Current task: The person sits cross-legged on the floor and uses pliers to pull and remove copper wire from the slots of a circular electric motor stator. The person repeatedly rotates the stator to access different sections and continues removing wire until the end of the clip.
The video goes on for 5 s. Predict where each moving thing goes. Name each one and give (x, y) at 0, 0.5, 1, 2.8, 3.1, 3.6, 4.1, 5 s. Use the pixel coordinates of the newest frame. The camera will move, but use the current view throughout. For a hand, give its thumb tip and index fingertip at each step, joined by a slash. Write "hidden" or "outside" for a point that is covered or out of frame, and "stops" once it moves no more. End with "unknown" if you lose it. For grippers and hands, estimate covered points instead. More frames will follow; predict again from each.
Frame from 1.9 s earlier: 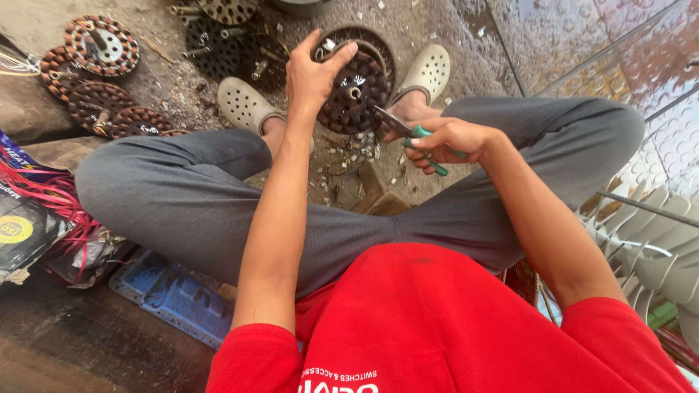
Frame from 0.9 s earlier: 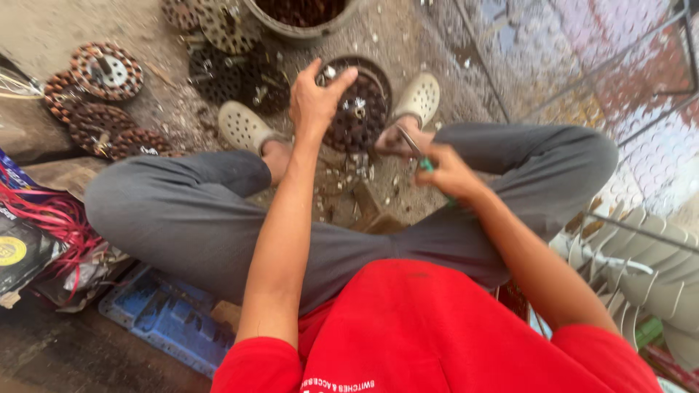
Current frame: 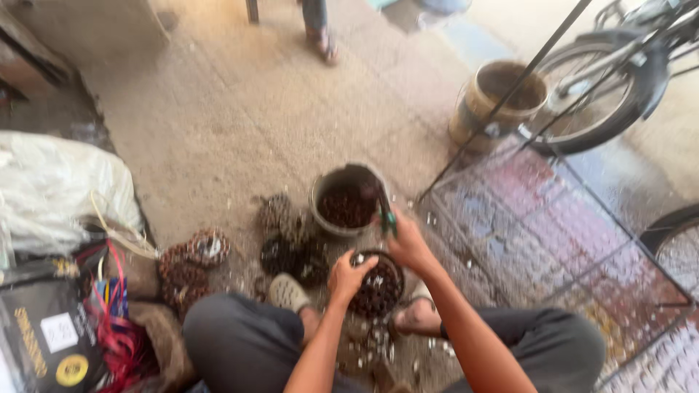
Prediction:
green-handled pliers: (388, 214) (438, 299) (422, 325) (419, 337) (418, 322) (419, 340) (414, 339) (400, 336)
round motor stator with dark copper coils: (375, 288) (373, 297) (363, 299) (370, 303) (372, 300) (373, 302) (364, 302) (354, 302)
left hand: (376, 259)/(351, 250) (376, 268)/(351, 256) (369, 267)/(347, 256) (376, 268)/(359, 261) (378, 268)/(356, 260) (378, 271)/(361, 263) (373, 270)/(354, 257) (364, 271)/(347, 258)
right hand: (381, 236)/(377, 215) (443, 323)/(430, 298) (437, 343)/(417, 318) (407, 347)/(414, 361) (412, 339)/(430, 338) (401, 352)/(416, 356) (412, 356)/(400, 339) (405, 349)/(407, 347)

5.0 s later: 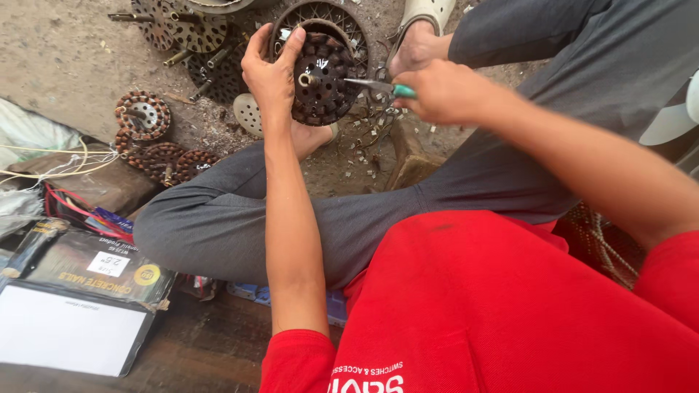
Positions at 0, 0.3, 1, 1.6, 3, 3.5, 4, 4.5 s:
green-handled pliers: (391, 90) (393, 101) (400, 69) (380, 75) (395, 65) (402, 45) (389, 47) (384, 59)
clump of copper wire: hidden hidden (358, 58) (343, 25) hidden hidden hidden hidden
left hand: (300, 34)/(272, 26) (293, 34)/(268, 23) (300, 34)/(273, 25) (291, 22)/(260, 6) (270, 28)/(290, 36) (271, 29)/(288, 38) (272, 31)/(285, 44) (274, 28)/(277, 29)
right hand: (401, 102)/(405, 95) (395, 107)/(396, 131) (402, 83)/(411, 77) (384, 82)/(375, 101) (419, 68)/(400, 60) (413, 61)/(415, 35) (420, 57)/(438, 44) (392, 70)/(422, 54)

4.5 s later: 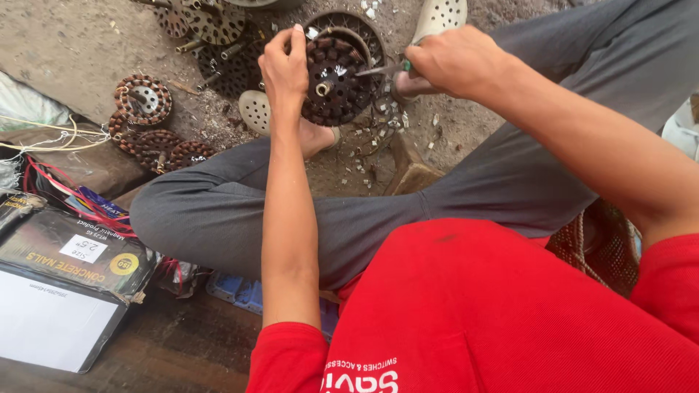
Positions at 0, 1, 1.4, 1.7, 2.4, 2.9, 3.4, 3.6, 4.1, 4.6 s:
green-handled pliers: (398, 68) (404, 76) (406, 64) (409, 68) (402, 58) (410, 65) (405, 60) (400, 49) (412, 55) (397, 63)
round motor stator with dark copper coils: (332, 83) (335, 78) (338, 72) (335, 76) (336, 75) (336, 71) (338, 71) (338, 68) (334, 94) (334, 94)
clump of copper wire: hidden hidden hidden hidden hidden hidden (367, 54) (353, 42) (382, 23) (361, 23)
left hand: (295, 25)/(296, 28) (325, 26)/(299, 16) (325, 22)/(300, 12) (325, 26)/(299, 16) (325, 22)/(301, 12) (325, 20)/(300, 10) (325, 20)/(301, 10) (325, 19)/(300, 10) (327, 1)/outside (361, 33)/(361, 6)
right hand: (405, 78)/(434, 67) (428, 119)/(414, 84) (431, 81)/(411, 42) (426, 84)/(404, 85) (413, 74)/(408, 44) (416, 67)/(394, 89) (417, 80)/(418, 58) (405, 53)/(415, 34) (399, 82)/(397, 58) (402, 83)/(385, 50)

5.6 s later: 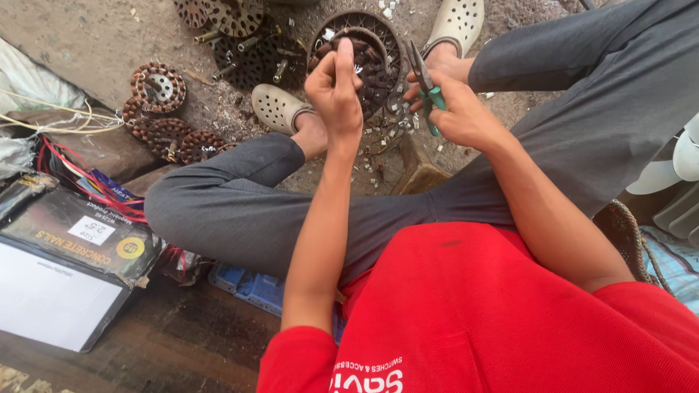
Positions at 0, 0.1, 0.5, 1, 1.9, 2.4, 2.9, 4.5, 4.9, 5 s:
green-handled pliers: (426, 87) (425, 86) (432, 82) (433, 109) (427, 109) (421, 96) (412, 100) (431, 100) (444, 89) (449, 79)
round motor stator with dark copper coils: (360, 81) (362, 78) (360, 66) (359, 68) (368, 76) (368, 74) (365, 73) hidden (370, 71) (369, 71)
left hand: (341, 48)/(352, 82) (339, 44)/(349, 82) (334, 43)/(342, 82) (298, 18)/(318, 29) (316, 41)/(318, 62) (325, 33)/(321, 53) (326, 31)/(323, 58) unknown
right hand: (439, 115)/(410, 81) (437, 115)/(410, 83) (439, 110)/(413, 79) (453, 128)/(420, 101) (447, 124)/(425, 97) (429, 109)/(428, 95) (414, 117)/(424, 100) (426, 112)/(441, 104) (455, 86)/(441, 110) (456, 88)/(446, 107)

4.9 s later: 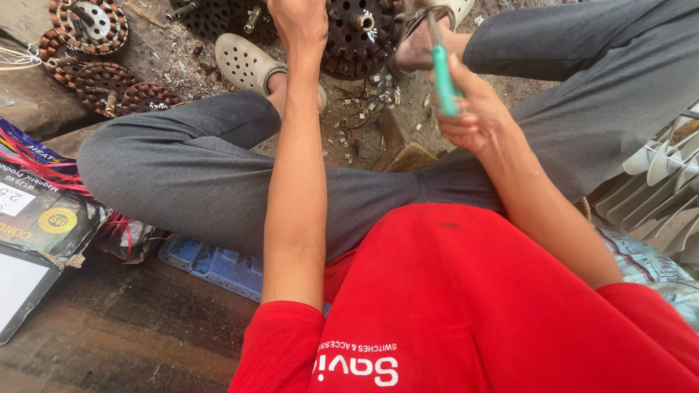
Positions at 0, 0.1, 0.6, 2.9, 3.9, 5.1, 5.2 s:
green-handled pliers: (440, 60) (447, 49) (444, 49) (436, 48) (429, 47) (449, 32) (450, 32)
left hand: outside outside outside/(292, 8) unknown
right hand: (451, 58)/(435, 83) (453, 60)/(441, 80) (437, 67)/(432, 77) (430, 59)/(452, 53) (416, 74)/(430, 71) (467, 40)/(448, 56) (469, 42)/(450, 54)

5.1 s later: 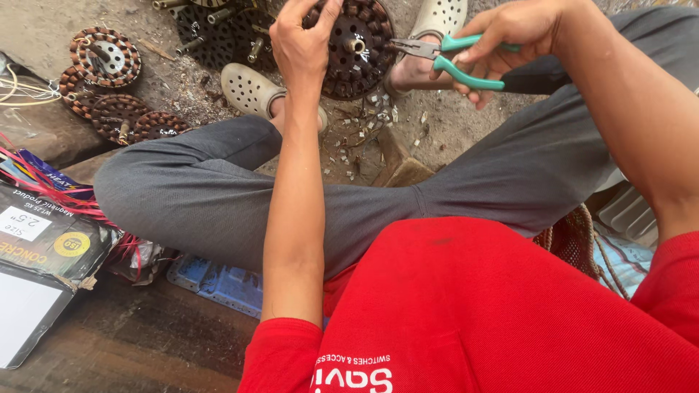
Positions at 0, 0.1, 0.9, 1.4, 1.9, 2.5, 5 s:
round motor stator with dark copper coils: (351, 49) (352, 46) (347, 54) (343, 50) (346, 49) (347, 50) (342, 23)
left hand: outside outside (335, 3)/outside (332, 2)/outside (334, 3)/outside outside (268, 39)/(244, 7)
right hand: (456, 62)/(440, 77) (458, 64)/(442, 75) (450, 84)/(432, 76) (424, 73)/(427, 30) (439, 79)/(428, 82) (437, 85)/(418, 64) unknown

